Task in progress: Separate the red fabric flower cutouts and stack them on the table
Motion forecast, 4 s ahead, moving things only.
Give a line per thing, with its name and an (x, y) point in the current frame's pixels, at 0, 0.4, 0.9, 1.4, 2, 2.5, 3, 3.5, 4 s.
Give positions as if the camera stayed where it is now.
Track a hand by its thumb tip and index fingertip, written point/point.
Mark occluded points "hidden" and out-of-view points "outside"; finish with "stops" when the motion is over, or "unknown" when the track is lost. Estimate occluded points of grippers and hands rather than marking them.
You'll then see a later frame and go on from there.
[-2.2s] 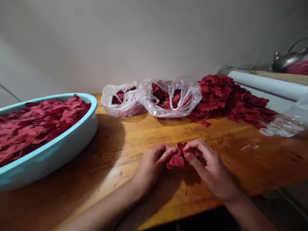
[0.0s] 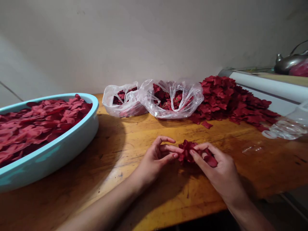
stack of large red fabric flower cutouts: (185, 153) (179, 153) (178, 150) (171, 147) (173, 150) (174, 152) (159, 138) (161, 139) (172, 145)
left hand: (182, 155)/(173, 144) (171, 151)/(169, 141) (175, 149)/(177, 143) (168, 144)/(172, 145) (172, 145)/(171, 148) (172, 145)/(170, 150) (156, 140)/(161, 143) (163, 141)/(165, 145) (173, 148)/(173, 153)
right hand: (191, 152)/(192, 154) (192, 149)/(190, 146) (177, 154)/(176, 137) (170, 152)/(172, 145) (174, 144)/(177, 146) (175, 142)/(176, 145) (183, 134)/(186, 135) (177, 144)/(179, 130) (177, 149)/(176, 141)

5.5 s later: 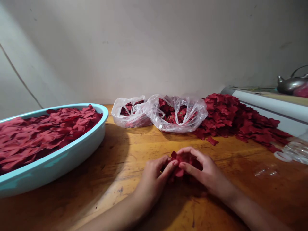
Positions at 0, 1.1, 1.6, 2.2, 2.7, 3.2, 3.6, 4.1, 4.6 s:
stack of large red fabric flower cutouts: (177, 164) (175, 165) (178, 162) (174, 166) (176, 165) (175, 168) (172, 160) (176, 162) (172, 168)
left hand: (178, 161)/(177, 174) (175, 158)/(175, 171) (177, 158)/(178, 172) (176, 159)/(177, 175) (176, 159)/(175, 168) (179, 158)/(170, 168) (170, 152)/(169, 160) (172, 157)/(172, 161) (168, 152)/(169, 158)
right hand: (179, 160)/(178, 158) (180, 164)/(178, 156) (180, 157)/(182, 161) (184, 153)/(183, 156) (181, 158)/(181, 159) (179, 160)/(180, 162) (191, 148)/(193, 147) (185, 154)/(185, 150) (190, 147)/(192, 140)

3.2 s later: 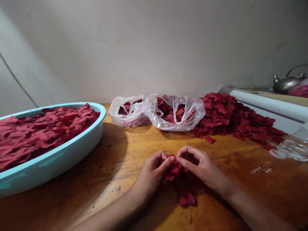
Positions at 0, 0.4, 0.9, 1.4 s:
stack of large red fabric flower cutouts: (173, 166) (170, 158) (174, 160) (170, 166)
left hand: (177, 156)/(168, 166) (168, 150)/(167, 159) (170, 155)/(171, 159) (166, 150)/(167, 156)
right hand: (177, 158)/(178, 160) (189, 146)/(191, 146) (183, 152)/(183, 148) (188, 145)/(190, 139)

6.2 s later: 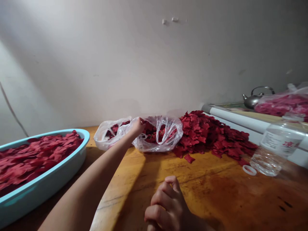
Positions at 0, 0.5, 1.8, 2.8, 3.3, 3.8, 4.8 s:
small red fabric flower cutout: hidden hidden hidden hidden (151, 165) (136, 170) (136, 170)
left hand: (146, 124)/(144, 122) (150, 126)/(149, 125) (143, 180)/(141, 195) (146, 187)/(138, 194) (143, 181)/(143, 191) (145, 182)/(147, 174) (145, 181)/(138, 192)
right hand: (150, 217)/(148, 218) (152, 211)/(149, 213) (147, 180)/(150, 183) (140, 198)/(144, 197) (155, 172)/(161, 173) (158, 173)/(162, 168) (143, 187)/(145, 187)

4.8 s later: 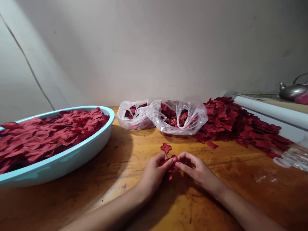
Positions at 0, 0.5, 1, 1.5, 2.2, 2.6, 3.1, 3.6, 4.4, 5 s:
left hand: (177, 157)/(169, 167) (178, 158)/(169, 165) (175, 154)/(173, 159) (174, 152)/(173, 156) (178, 157)/(166, 163) (179, 157)/(172, 163) (180, 161)/(173, 153) (179, 159)/(171, 153) (178, 156)/(174, 170) (178, 158)/(176, 160)
right hand: (175, 163)/(175, 163) (177, 159)/(178, 161) (182, 154)/(187, 155) (178, 160)/(180, 161) (174, 164)/(174, 162) (184, 151)/(190, 155) (185, 151)/(190, 147) (185, 152)/(189, 147) (177, 160)/(177, 159) (191, 150)/(190, 150)

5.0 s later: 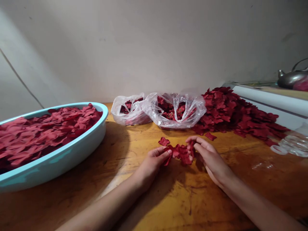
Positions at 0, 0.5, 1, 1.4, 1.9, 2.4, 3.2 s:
stack of small red fabric flower cutouts: (168, 154) (171, 158) (173, 163) (175, 159) (172, 160) (173, 162) (174, 154)
left hand: (176, 152)/(175, 154) (174, 154)/(179, 152) (179, 156)/(172, 164) (181, 155)/(177, 159) (177, 152)/(170, 163) (180, 155)/(177, 162) (175, 152)/(173, 156)
right hand: (190, 143)/(189, 143) (180, 148)/(183, 149) (176, 154)/(179, 158) (180, 148)/(185, 151) (172, 158)/(175, 158) (177, 153)/(182, 157) (180, 150)/(182, 151)

